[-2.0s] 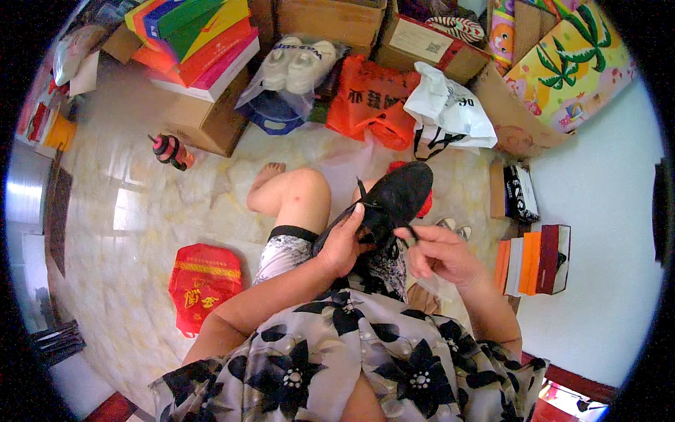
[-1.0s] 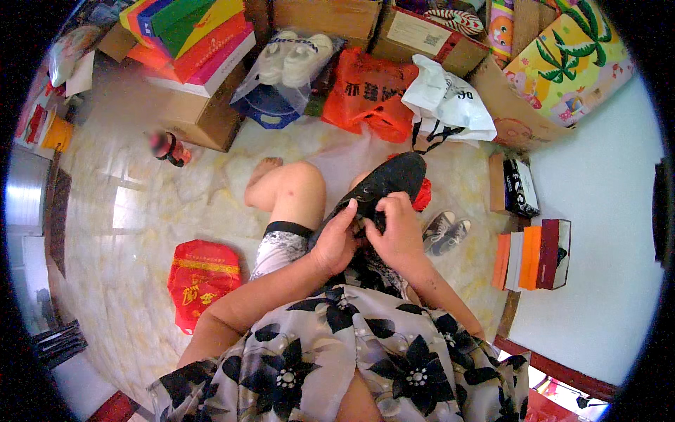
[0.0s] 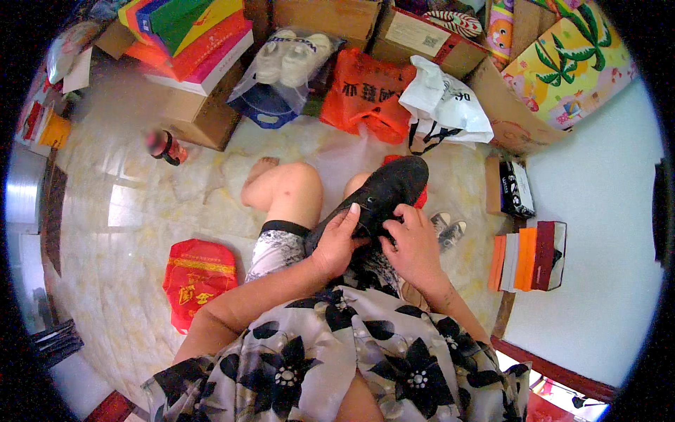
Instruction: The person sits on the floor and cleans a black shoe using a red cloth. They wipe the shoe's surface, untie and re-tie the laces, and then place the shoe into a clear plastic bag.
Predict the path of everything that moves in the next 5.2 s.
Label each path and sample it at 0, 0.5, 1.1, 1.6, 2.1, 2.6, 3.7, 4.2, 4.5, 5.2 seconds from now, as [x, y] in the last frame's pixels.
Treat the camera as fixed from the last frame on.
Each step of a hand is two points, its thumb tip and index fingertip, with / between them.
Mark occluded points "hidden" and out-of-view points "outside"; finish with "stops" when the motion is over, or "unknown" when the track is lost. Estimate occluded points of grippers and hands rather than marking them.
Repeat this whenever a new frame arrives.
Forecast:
black shoelace: [388, 216] [396, 212] [395, 197] [394, 204] [401, 189] [481, 170] [385, 169] stops
left hand: [354, 207]/[370, 209] [384, 232]/[378, 211] [392, 241]/[378, 212] [389, 244]/[382, 220] [385, 241]/[378, 214] [382, 246]/[375, 216] [381, 246]/[376, 224] stops
right hand: [385, 240]/[391, 230] [392, 219]/[395, 213] [412, 194]/[400, 188] [406, 203]/[394, 188] [399, 203]/[393, 168] [577, 163]/[536, 107] [403, 190]/[401, 173] [416, 188]/[413, 173] [426, 191]/[424, 178] [418, 211]/[415, 200]

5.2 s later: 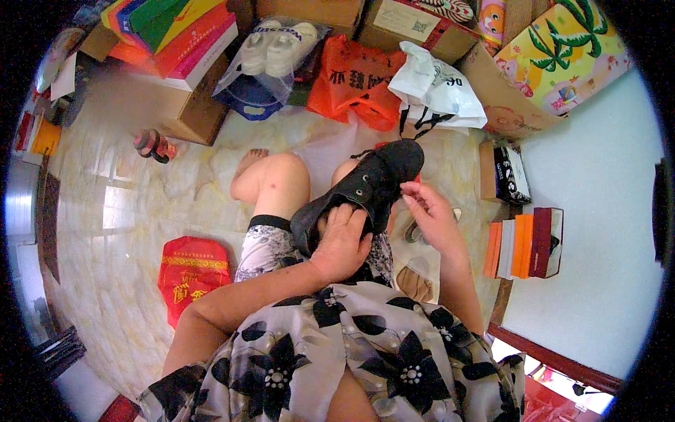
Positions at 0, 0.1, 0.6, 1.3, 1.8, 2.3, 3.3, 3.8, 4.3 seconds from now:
black shoelace: [371, 157] [371, 157] [379, 173] [373, 178] [374, 177] [376, 175] [362, 178] [373, 184] [438, 129]
left hand: [367, 237]/[364, 218] [366, 237]/[363, 219] [365, 238]/[359, 210] [369, 234]/[355, 206] [366, 231]/[354, 205] [366, 230]/[354, 202] stops
right hand: [408, 199]/[405, 187] [406, 204]/[403, 191] [379, 212]/[386, 199] [375, 196]/[379, 183] [385, 196]/[378, 169] [394, 189]/[389, 176] [428, 197]/[423, 184] [384, 184]/[383, 181] [493, 135]/[473, 124]

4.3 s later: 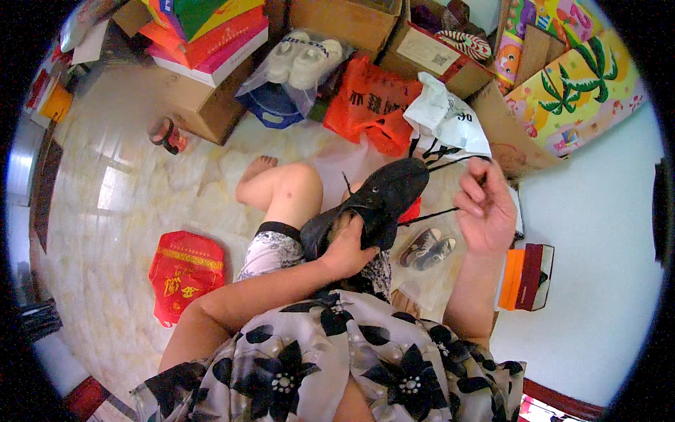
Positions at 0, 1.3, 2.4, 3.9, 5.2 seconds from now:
black shoelace: [456, 162] hidden [405, 227] [433, 212] hidden
red cloth: [410, 210] [410, 210] [410, 210] [413, 190] [385, 187]
left hand: [373, 248]/[362, 217] [372, 224]/[367, 218] [349, 196]/[358, 193] [383, 241]/[375, 212] [364, 234]/[369, 217]

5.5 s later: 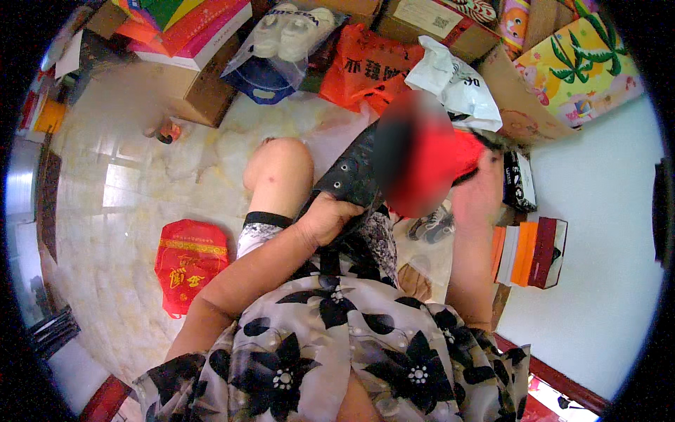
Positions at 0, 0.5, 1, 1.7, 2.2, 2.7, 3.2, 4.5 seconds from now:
black shoelace: [487, 146] [362, 211] [363, 214] [398, 170] [451, 176] [366, 202] [406, 168] [363, 177]
red cloth: [438, 164] [394, 181] [387, 180] [393, 157] [428, 172] [394, 177] [391, 165] [394, 158]
left hand: [366, 210]/[371, 183] [377, 215]/[384, 197] [327, 156]/[375, 161] [330, 158]/[371, 156] [367, 177]/[387, 173] [369, 214]/[371, 202] [354, 192]/[354, 195] [324, 160]/[355, 159]
right hand: [479, 152]/[469, 137] [360, 228]/[366, 201] [349, 229]/[362, 203] [382, 180]/[389, 163] [451, 164]/[454, 148] [355, 213]/[358, 203] [412, 150]/[401, 145] [348, 201]/[359, 173]

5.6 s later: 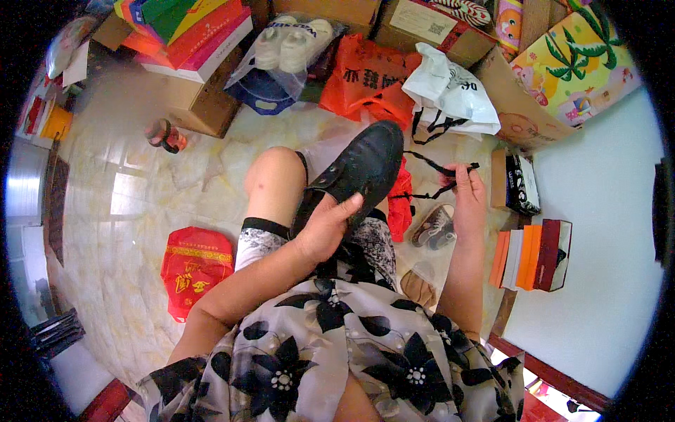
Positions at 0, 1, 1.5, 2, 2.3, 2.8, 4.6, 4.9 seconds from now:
black shoe: [353, 177] [318, 173] [322, 182] [324, 177] [323, 174] [346, 191] [325, 177] [326, 177]
black shoelace: [443, 174] [357, 172] [364, 170] [362, 162] [364, 160] [432, 183] [406, 174] [391, 215]
left hand: [355, 194]/[361, 180] [343, 195]/[346, 196] [317, 147]/[311, 139] [309, 141]/[301, 133] [316, 131]/[306, 123] [302, 103]/[292, 90] [325, 198]/[328, 175] [326, 198]/[332, 159]
right hand: [463, 166]/[449, 166] [349, 183]/[343, 166] [352, 184]/[345, 173] [349, 179]/[345, 172] [354, 183]/[351, 177] [429, 170]/[412, 164] [439, 178]/[431, 172] [383, 186]/[379, 167]

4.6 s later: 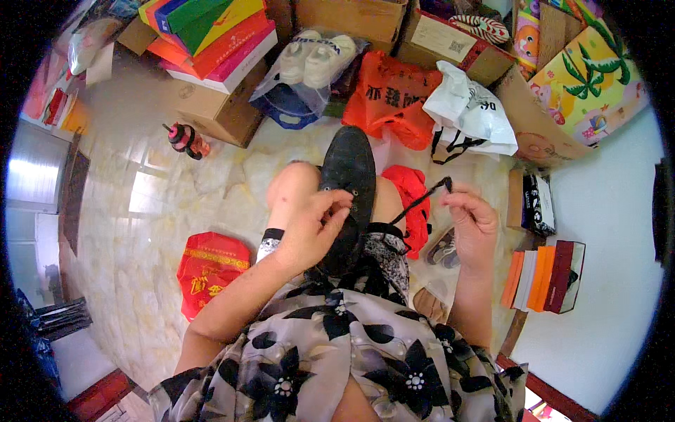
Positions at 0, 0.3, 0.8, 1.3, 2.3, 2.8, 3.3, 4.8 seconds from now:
black shoe: [347, 195] [348, 195] [347, 198] [348, 198] [347, 197] [346, 198] [339, 210] [345, 198]
black shoelace: [424, 197] [408, 235] [372, 203] [363, 188] [347, 191] [269, 155] [348, 165] [324, 184]
left hand: [347, 215]/[350, 194] [346, 216]/[354, 178] [346, 196]/[349, 184] [344, 197]/[349, 186] [340, 191]/[343, 188] [198, 141]/[204, 134] [331, 167]/[331, 147] [318, 188]/[322, 179]
right hand: [455, 202]/[448, 197] [401, 208]/[398, 189] [375, 189]/[373, 183] [371, 190]/[368, 173] [355, 206]/[354, 176] [386, 196]/[374, 169] [375, 171]/[353, 155] [337, 192]/[337, 188]

